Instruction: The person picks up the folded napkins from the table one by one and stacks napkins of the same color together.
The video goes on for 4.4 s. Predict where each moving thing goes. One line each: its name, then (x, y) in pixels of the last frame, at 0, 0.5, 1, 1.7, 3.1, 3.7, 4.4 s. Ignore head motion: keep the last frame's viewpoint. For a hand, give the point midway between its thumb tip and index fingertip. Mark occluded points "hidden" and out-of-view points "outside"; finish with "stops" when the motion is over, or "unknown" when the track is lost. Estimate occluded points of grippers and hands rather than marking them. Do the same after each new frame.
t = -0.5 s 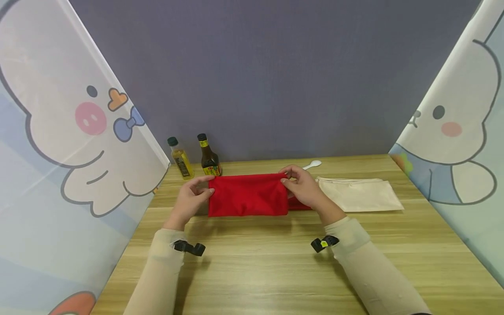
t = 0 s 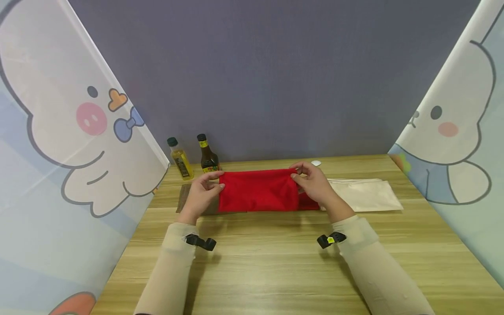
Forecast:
folded red napkin: (258, 191) (270, 186) (276, 185) (279, 185) (283, 191) (284, 194) (284, 196)
left hand: (221, 181) (232, 175) (239, 175) (242, 175) (249, 185) (252, 187) (253, 188)
right hand: (291, 173) (301, 169) (307, 167) (312, 169) (313, 177) stops

